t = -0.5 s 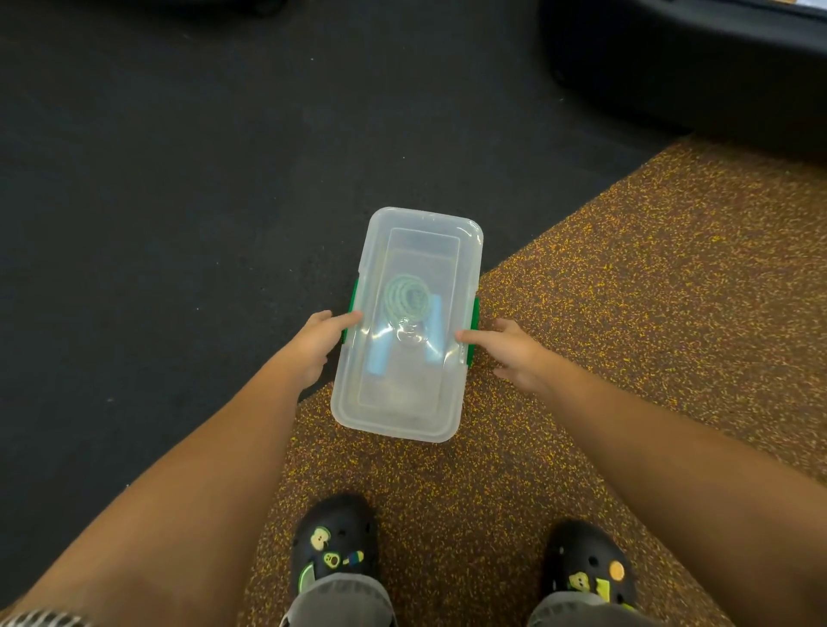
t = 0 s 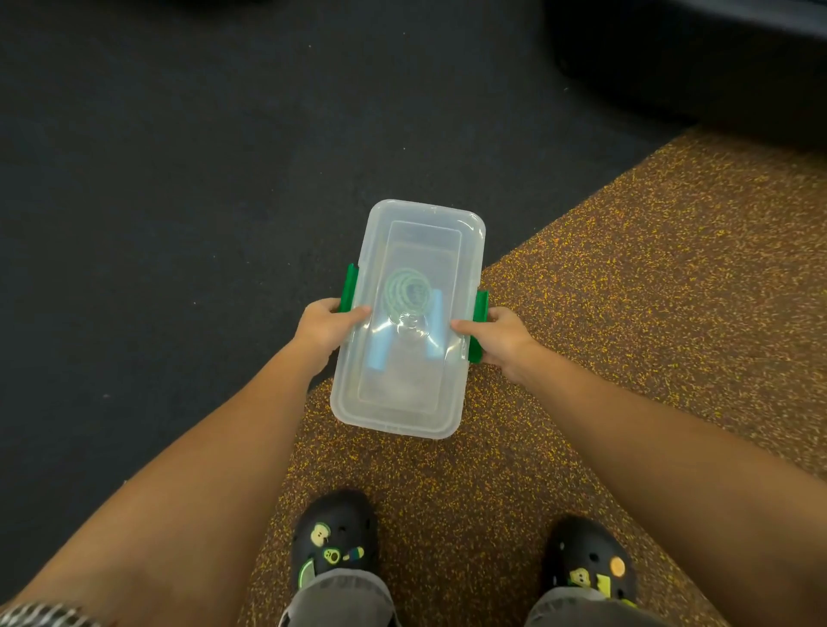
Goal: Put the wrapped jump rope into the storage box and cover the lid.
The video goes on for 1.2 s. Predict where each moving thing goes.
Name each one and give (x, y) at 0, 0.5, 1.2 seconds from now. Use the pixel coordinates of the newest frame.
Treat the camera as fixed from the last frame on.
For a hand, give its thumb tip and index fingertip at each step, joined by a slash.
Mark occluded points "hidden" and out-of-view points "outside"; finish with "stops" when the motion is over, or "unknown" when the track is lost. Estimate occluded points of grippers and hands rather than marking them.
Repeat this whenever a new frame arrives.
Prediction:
left hand: (369, 305)/(359, 306) (353, 298)/(355, 301) (359, 297)/(351, 295)
right hand: (448, 324)/(467, 319) (473, 319)/(466, 316) (463, 316)/(467, 315)

